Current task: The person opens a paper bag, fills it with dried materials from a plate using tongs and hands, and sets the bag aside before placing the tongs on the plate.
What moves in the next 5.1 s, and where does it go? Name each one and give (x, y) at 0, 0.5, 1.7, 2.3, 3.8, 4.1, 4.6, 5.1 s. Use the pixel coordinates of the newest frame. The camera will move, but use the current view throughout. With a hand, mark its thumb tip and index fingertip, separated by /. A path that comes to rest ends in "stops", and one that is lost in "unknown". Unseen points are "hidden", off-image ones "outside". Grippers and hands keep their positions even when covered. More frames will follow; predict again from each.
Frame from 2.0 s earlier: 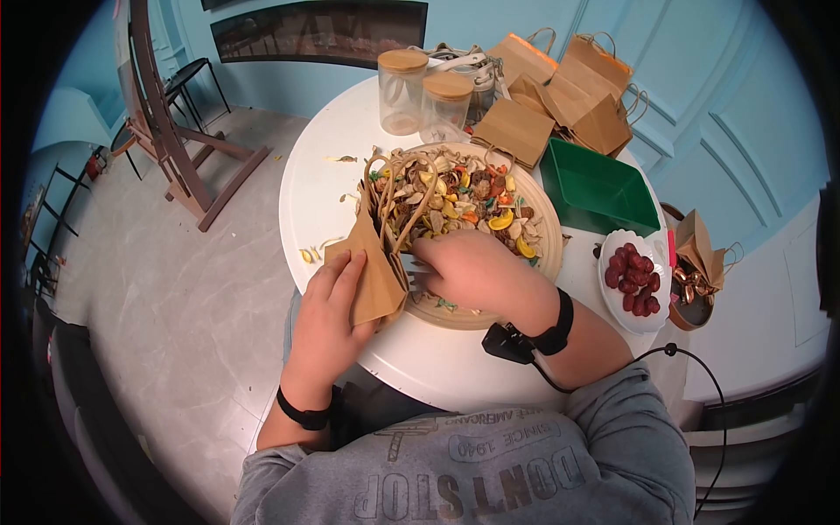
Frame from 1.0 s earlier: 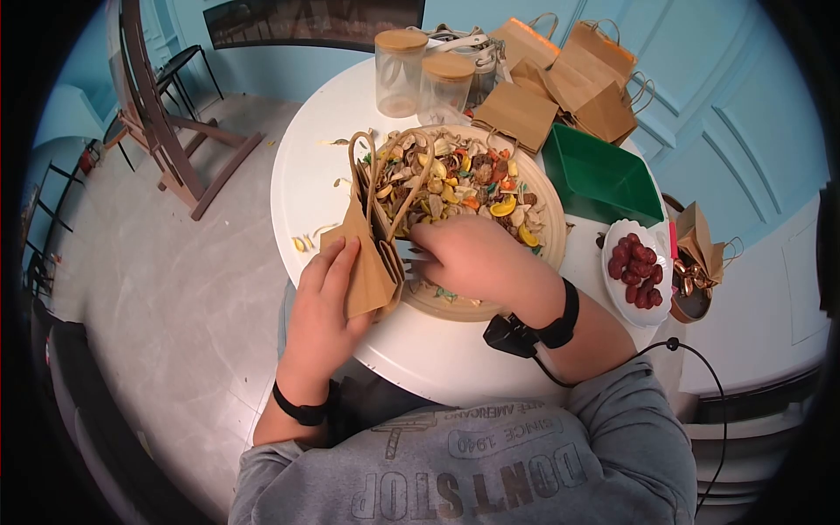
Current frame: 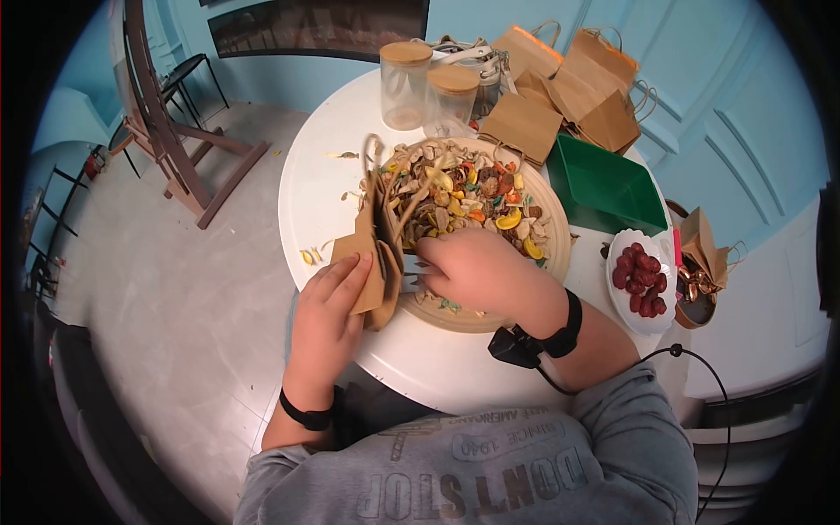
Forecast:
metal tongs: (416, 265) hidden (433, 267) (557, 256) (466, 259) (463, 265) stops
left hand: (353, 309)/(363, 258) (350, 337)/(374, 299) (379, 340)/(371, 287) (378, 338)/(372, 285) (375, 335)/(371, 284) (377, 335)/(371, 285) (374, 335)/(375, 285) (347, 335)/(367, 297)
right hand: (430, 274)/(434, 262) (435, 281)/(428, 258) (445, 260)/(446, 253) (540, 189)/(537, 184) (472, 219)/(482, 223) (479, 231)/(493, 240) (496, 283)/(493, 267) (499, 279)/(484, 274)

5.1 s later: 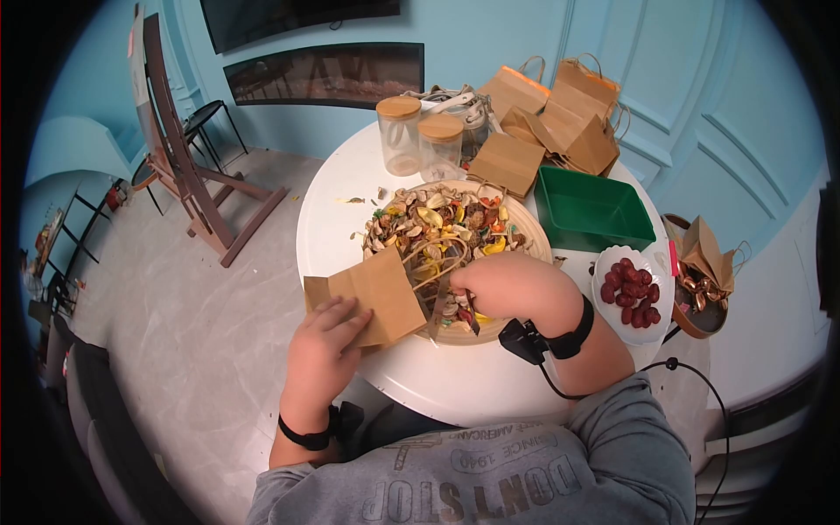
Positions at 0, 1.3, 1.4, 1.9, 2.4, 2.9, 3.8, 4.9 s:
small brown paper bag with handles: (374, 297) (356, 282) (356, 283) (356, 284) (360, 284) (364, 288) stops
left hand: (350, 346)/(366, 314) (343, 338)/(348, 324) (342, 338)/(348, 325) (344, 339)/(349, 326) (344, 334)/(352, 325) (348, 336)/(356, 323) (353, 330)/(364, 320) (355, 334)/(365, 320)
right hand: (480, 298)/(468, 294) (466, 302)/(459, 297) (465, 301)/(459, 297) (466, 299)/(458, 297) (467, 296)/(457, 293) (466, 298)/(456, 290) (462, 294)/(451, 285) (461, 294)/(450, 286)

